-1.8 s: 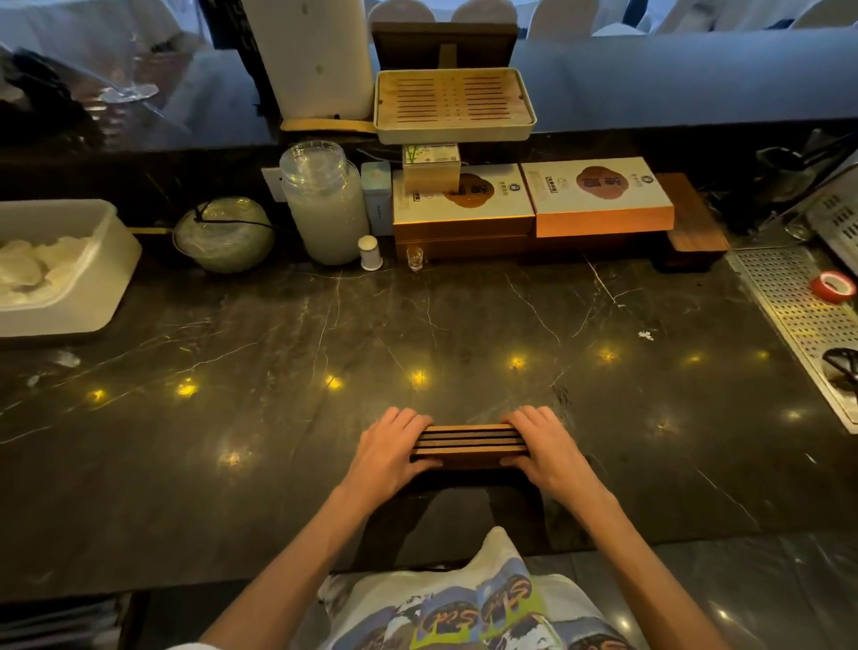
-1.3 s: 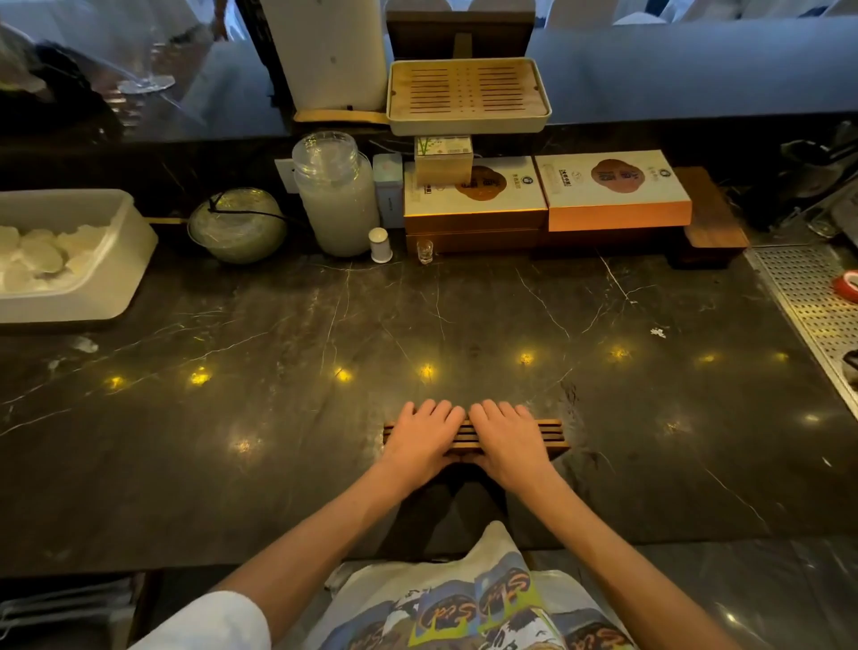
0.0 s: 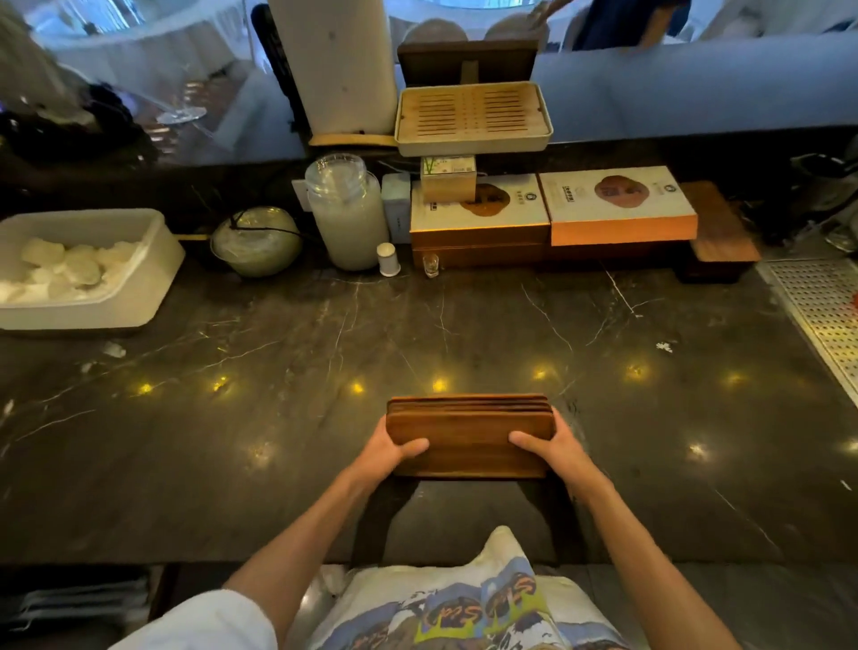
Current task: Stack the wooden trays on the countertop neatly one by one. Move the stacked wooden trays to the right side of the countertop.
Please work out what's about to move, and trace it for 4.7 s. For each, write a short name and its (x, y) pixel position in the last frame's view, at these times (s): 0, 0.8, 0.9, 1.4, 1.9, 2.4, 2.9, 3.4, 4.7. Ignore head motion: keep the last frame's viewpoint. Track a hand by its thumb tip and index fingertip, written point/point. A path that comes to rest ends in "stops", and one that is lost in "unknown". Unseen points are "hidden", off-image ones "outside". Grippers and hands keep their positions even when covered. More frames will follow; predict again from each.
stack of wooden trays: (471, 437) (511, 461) (521, 483) (631, 618) (825, 553) (828, 400) (845, 405) (806, 423) (814, 321)
left hand: (428, 446)/(411, 419) (485, 416)/(509, 428) (501, 432)/(526, 440) (628, 557)/(568, 521) (853, 543)/(787, 463) (831, 419)/(807, 367) (850, 410)/(810, 353) (824, 440)/(777, 401) (829, 329)/(766, 331)
right hand: (509, 435)/(523, 409) (581, 458)/(527, 411) (540, 454)/(492, 423) (643, 577)/(621, 535) (824, 566)/(835, 498) (820, 433)/(835, 387) (844, 429)/(847, 366) (810, 443)/(795, 409) (848, 341)/(821, 328)

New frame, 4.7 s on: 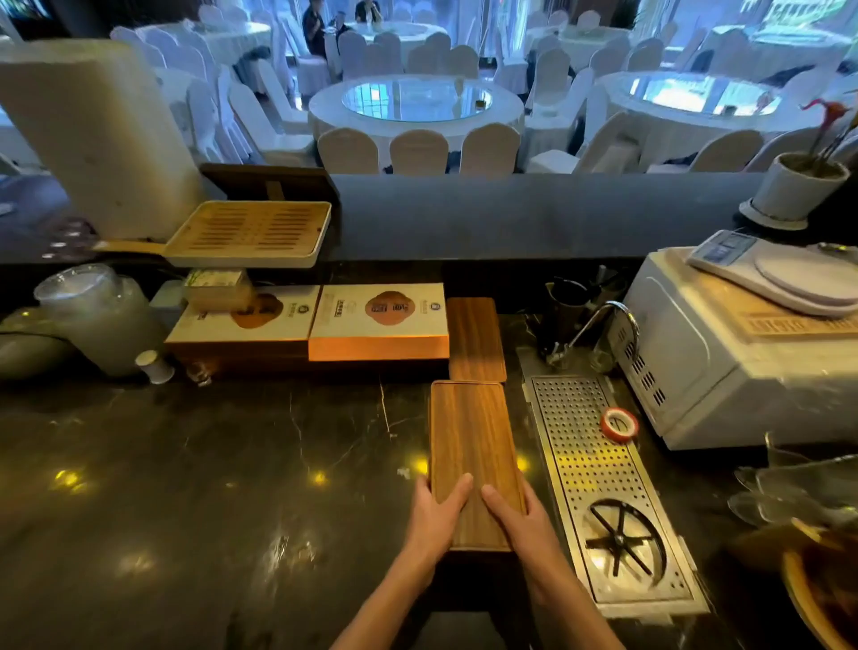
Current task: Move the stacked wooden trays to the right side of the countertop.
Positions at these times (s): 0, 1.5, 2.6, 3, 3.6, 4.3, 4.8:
stack of wooden trays: (473, 464) (476, 321) stops
left hand: (471, 476)/(444, 469) (465, 348)/(472, 353) (472, 347)/(464, 356) (469, 353)/(463, 353) (460, 354)/(459, 356) stops
right hand: (479, 492)/(495, 467) (477, 331)/(483, 338) (477, 340)/(487, 341) stops

